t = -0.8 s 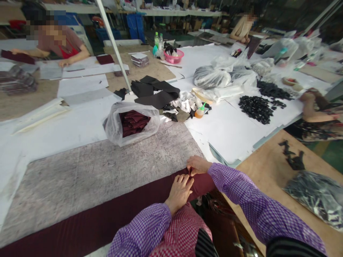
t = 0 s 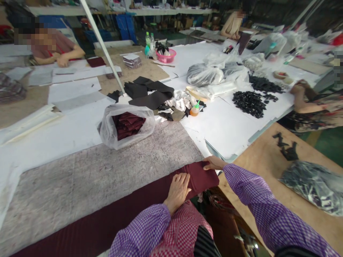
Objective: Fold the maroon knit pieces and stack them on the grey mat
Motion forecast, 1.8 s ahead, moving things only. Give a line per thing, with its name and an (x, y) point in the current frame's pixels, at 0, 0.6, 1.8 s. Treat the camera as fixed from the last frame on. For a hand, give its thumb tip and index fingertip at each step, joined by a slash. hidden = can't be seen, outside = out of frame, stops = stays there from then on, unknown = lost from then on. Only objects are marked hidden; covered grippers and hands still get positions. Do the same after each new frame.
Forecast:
long maroon knit piece: (128, 207) (129, 207) (140, 205)
right hand: (204, 167)/(205, 165) (206, 164)/(206, 160) (193, 171)/(194, 161)

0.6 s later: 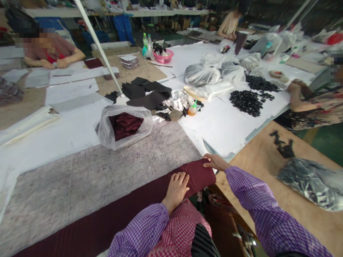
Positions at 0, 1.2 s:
long maroon knit piece: (128, 207) (138, 204)
right hand: (204, 163)/(204, 159) (190, 170)/(192, 160)

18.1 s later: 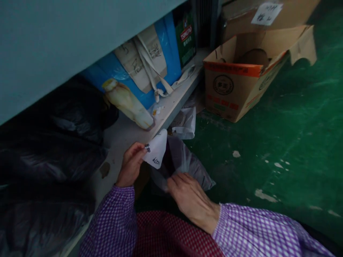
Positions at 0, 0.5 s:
clear plastic bag of dark fabric pieces: (183, 166) (161, 170)
white paper label with handwriting: (156, 149) (152, 159)
left hand: (149, 150)/(147, 151) (144, 164)/(142, 163)
right hand: (170, 187)/(169, 190) (159, 162)/(165, 162)

